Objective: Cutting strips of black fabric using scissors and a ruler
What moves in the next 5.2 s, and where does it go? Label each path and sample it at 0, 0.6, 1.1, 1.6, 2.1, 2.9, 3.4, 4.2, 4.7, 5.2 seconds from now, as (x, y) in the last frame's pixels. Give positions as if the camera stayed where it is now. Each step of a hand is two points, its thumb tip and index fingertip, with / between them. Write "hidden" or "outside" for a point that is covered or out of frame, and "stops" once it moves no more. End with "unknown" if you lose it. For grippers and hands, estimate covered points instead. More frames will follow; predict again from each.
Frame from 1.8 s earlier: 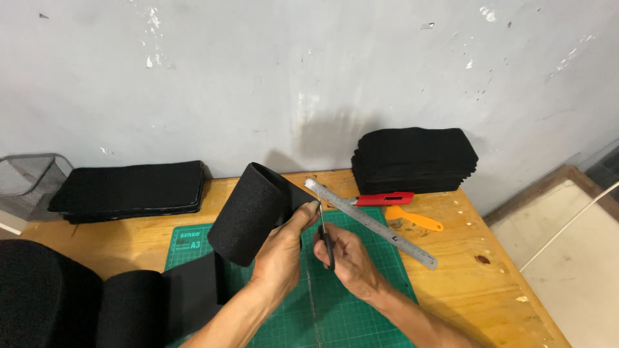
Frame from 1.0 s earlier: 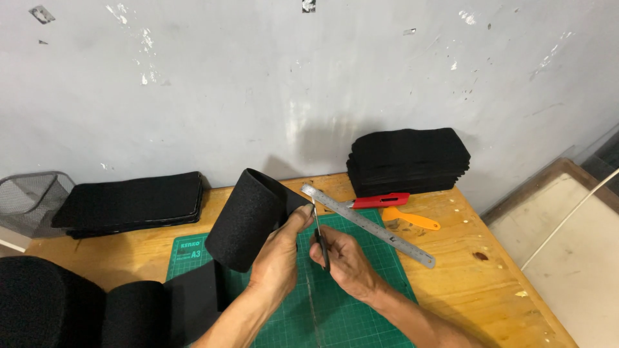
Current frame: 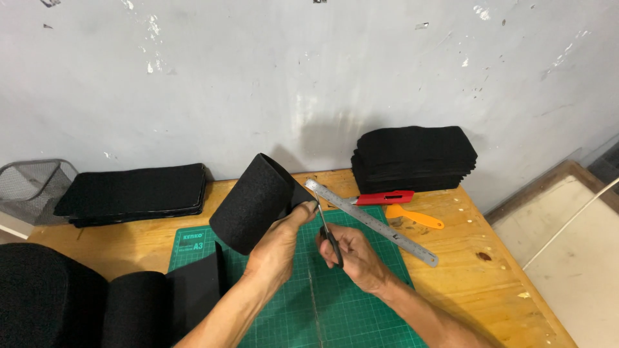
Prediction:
black-handled scissors: (328, 234) (328, 233) (329, 231) (333, 229) (331, 231) (329, 231) (329, 232) (339, 221) (328, 236) (330, 233)
black fabric strip: (257, 202) (255, 197) (255, 193) (257, 192) (264, 189) (263, 189) (264, 188) (252, 191) (263, 204) (264, 206)
left hand: (313, 203)/(317, 208) (311, 204)/(316, 204) (311, 204)/(316, 204) (310, 206)/(317, 204) (321, 204)/(311, 199) (319, 201)/(303, 199) (317, 202)/(301, 197) (312, 205)/(299, 198) (318, 205)/(318, 206) (314, 204)/(309, 205)
right hand: (320, 245)/(322, 255) (320, 247)/(328, 260) (322, 248)/(326, 258) (326, 242)/(331, 252) (321, 243)/(330, 255) (319, 244)/(332, 261) (316, 244)/(335, 262) (329, 230)/(333, 247) (318, 246)/(323, 256) (322, 242)/(319, 252)

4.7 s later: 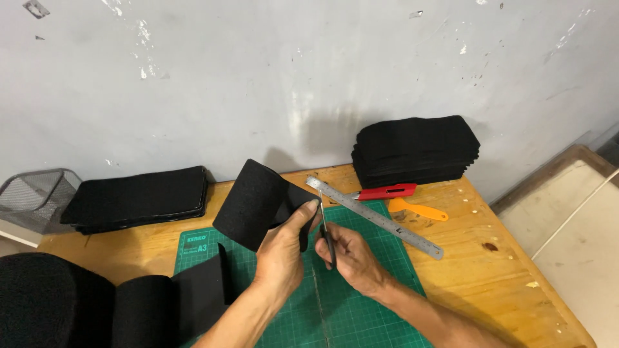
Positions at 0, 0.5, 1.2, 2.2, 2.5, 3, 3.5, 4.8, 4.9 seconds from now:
left hand: (314, 203)/(314, 204) (310, 202)/(305, 203) (312, 201)/(307, 227) (311, 199)/(302, 214) (310, 199)/(307, 203) (309, 199)/(308, 203) (310, 201)/(307, 206) (313, 201)/(301, 209) (313, 201)/(301, 208)

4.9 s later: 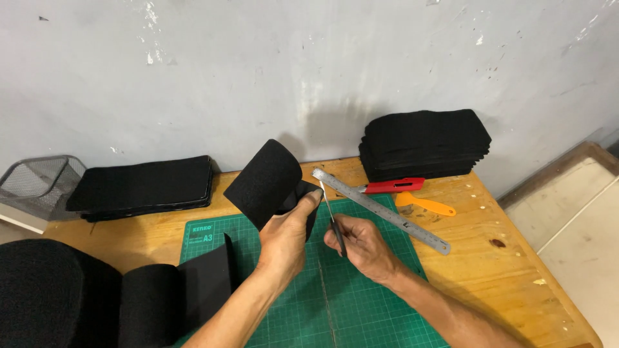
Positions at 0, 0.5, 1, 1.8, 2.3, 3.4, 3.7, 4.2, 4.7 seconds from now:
black-handled scissors: (333, 221) (333, 220) (332, 222) (332, 222) (333, 222) (331, 223) (335, 213) (356, 194) (344, 215)
black fabric strip: (268, 185) (268, 184) (266, 185) (267, 184) (269, 182) (266, 189) (264, 190) (278, 194) (284, 211)
left hand: (323, 193)/(309, 201) (323, 192)/(309, 202) (320, 193)/(306, 200) (324, 193)/(309, 198) (323, 194)/(308, 196) (318, 194)/(309, 200) (315, 184)/(299, 189) (322, 193)/(302, 196) (264, 168)/(255, 176)
right hand: (322, 228)/(334, 247) (321, 229)/(333, 249) (321, 232)/(334, 251) (320, 232)/(333, 253) (323, 232)/(334, 252) (323, 237)/(328, 248) (320, 229)/(342, 230) (337, 211)/(349, 197) (327, 235)/(340, 208)

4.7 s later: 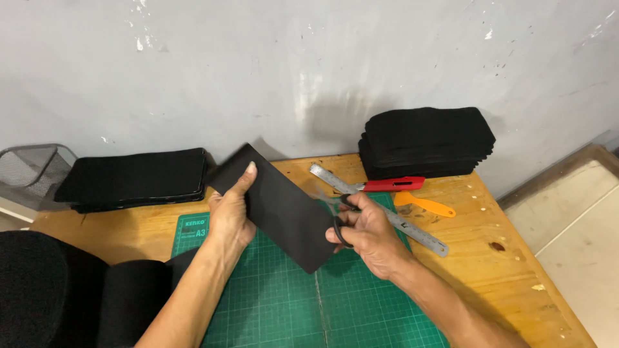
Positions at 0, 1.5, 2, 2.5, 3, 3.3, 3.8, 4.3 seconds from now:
black-handled scissors: (340, 215) (354, 191) (332, 220) (330, 219) (332, 220) (331, 220) (330, 225) (331, 228)
black fabric strip: (279, 209) (314, 265) (300, 261) (302, 261) (301, 264) (303, 265) (312, 272) (313, 273)
left hand: (258, 163)/(249, 172) (328, 203)/(322, 205) (306, 185)/(295, 185) (310, 190)/(301, 182) (312, 192)/(302, 181) (313, 194)/(302, 187) (319, 200)/(309, 202) (320, 201)/(309, 200)
right hand: (322, 234)/(337, 206) (338, 206)/(349, 200) (320, 234)/(339, 244) (318, 233)/(338, 246) (319, 232)/(339, 245) (316, 234)/(334, 248) (318, 241)/(332, 247) (320, 242)/(325, 249)

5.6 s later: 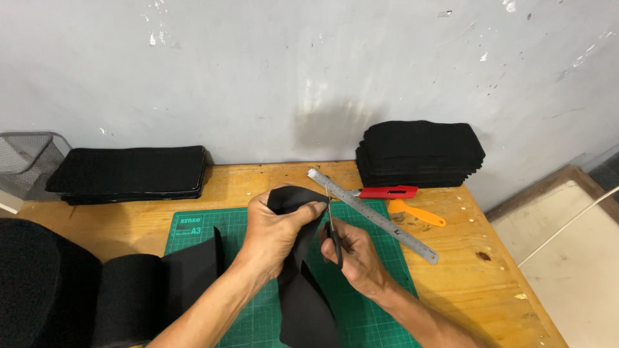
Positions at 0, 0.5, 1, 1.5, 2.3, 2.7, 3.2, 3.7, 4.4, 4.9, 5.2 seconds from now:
black-handled scissors: (333, 230) (332, 230) (329, 232) (328, 235) (326, 238) (326, 238) (346, 217) (348, 215) (336, 230) stops
black fabric strip: (297, 273) (286, 273) (277, 271) (263, 271) (254, 271) (248, 269) (268, 257) (295, 257) (288, 267) (285, 267) (282, 267)
left hand: (323, 204)/(311, 207) (321, 208)/(314, 206) (316, 209)/(315, 205) (310, 213)/(311, 207) (304, 216)/(305, 209) (301, 217)/(303, 210) (304, 195)/(297, 191) (309, 189)/(303, 178) (322, 201)/(313, 188) stops
right hand: (323, 243)/(324, 250) (322, 243)/(325, 253) (321, 247)/(326, 258) (318, 251)/(325, 259) (318, 256)/(326, 266) (321, 257)/(325, 266) (339, 224)/(342, 243) (341, 222)/(343, 242) (326, 240)/(333, 253) (324, 241)/(334, 256) (321, 241)/(333, 257)

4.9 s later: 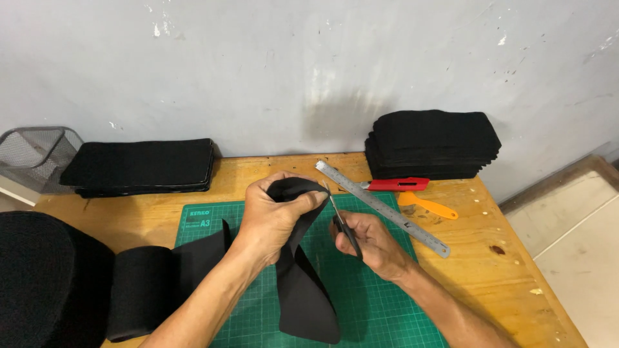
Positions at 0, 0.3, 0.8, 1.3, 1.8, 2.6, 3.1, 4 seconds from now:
black fabric strip: (292, 261) (289, 261) (290, 261) (286, 263) (281, 265) (275, 264) (274, 263) (317, 257)
left hand: (327, 195)/(319, 181) (326, 195)/(318, 181) (325, 196)/(317, 182) (325, 199)/(317, 185) (323, 201)/(318, 186) (322, 204)/(316, 189) (319, 205)/(315, 189) (323, 189)/(312, 185)

